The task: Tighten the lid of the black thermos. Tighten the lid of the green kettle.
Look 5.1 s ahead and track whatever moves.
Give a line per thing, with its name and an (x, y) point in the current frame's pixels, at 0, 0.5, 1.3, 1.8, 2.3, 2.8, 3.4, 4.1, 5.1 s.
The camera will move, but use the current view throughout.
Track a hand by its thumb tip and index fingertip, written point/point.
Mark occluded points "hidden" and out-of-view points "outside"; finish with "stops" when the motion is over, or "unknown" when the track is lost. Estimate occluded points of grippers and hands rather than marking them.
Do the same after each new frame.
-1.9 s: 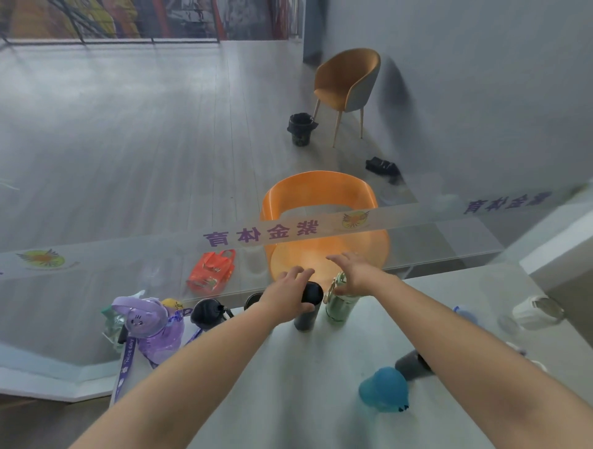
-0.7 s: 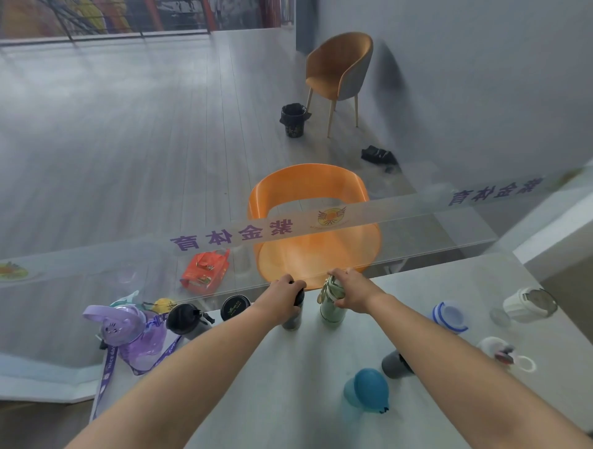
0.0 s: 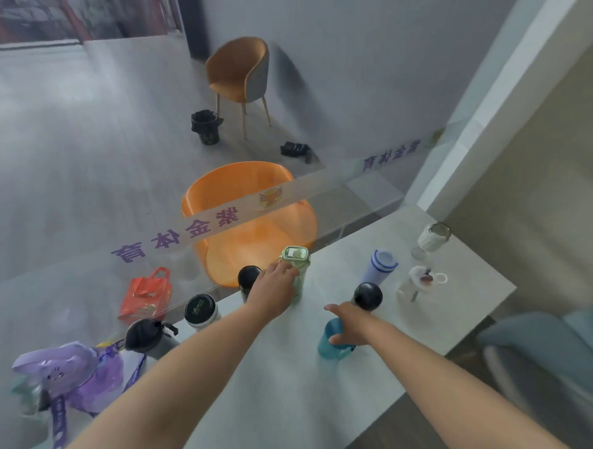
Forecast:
blue water cup: (334, 341) (317, 303) (320, 264) (326, 264) (340, 260) (342, 259) (331, 270) (335, 268) (323, 262)
dark grey thermos with black lid: (366, 298) (366, 298) (366, 298) (366, 298) (359, 308) (362, 247) (355, 244) (357, 244) (364, 240)
lavender bottle with blue-rimmed lid: (379, 268) (379, 268) (379, 268) (379, 268) (379, 268) (379, 268) (379, 268) (379, 268) (395, 238)
left hand: (292, 285)/(296, 273) (300, 268)/(304, 260) (311, 256)/(299, 245) (312, 254)/(311, 247) (342, 254)/(335, 262) (341, 225)/(338, 234) (341, 254)/(337, 254) (344, 246)/(342, 246) (373, 233)/(370, 230)
right hand: (329, 341)/(327, 306) (328, 307)/(319, 285) (332, 263)/(316, 247) (333, 263)/(324, 241) (373, 313)/(355, 290) (371, 242)/(359, 230) (369, 240)/(353, 227) (365, 239)/(353, 219) (402, 243)/(389, 227)

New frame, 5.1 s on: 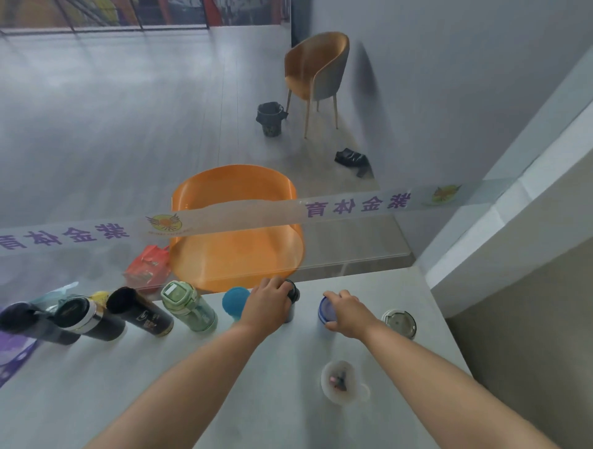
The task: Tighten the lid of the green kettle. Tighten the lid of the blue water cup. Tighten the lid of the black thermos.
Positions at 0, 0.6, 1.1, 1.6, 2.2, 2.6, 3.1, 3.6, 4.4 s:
lavender bottle with blue-rimmed lid: (327, 312) (321, 291) (324, 296) (325, 305) (331, 301) (335, 294) (336, 292) (338, 292) (328, 291)
white bottle with ring loop: (340, 382) (340, 382) (340, 382) (337, 377) (348, 341) (361, 292) (361, 294) (359, 293) (367, 296)
pale cup with silver lid: (398, 326) (398, 326) (398, 326) (398, 326) (398, 326) (398, 326) (398, 326) (398, 326) (409, 308)
left hand: (284, 298)/(286, 293) (285, 299)/(286, 296) (290, 301)/(289, 300) (306, 318)/(311, 310) (317, 309)/(321, 303) (329, 290)/(332, 281) (332, 295)/(332, 289) (339, 293)/(338, 283) (380, 302)/(384, 278)
right hand: (327, 323)/(327, 294) (322, 303)/(318, 275) (325, 292)/(326, 279) (333, 384)/(339, 348) (349, 358)/(345, 332) (368, 304)/(360, 276) (370, 303)/(360, 279) (367, 306)/(371, 266) (408, 321)/(407, 293)

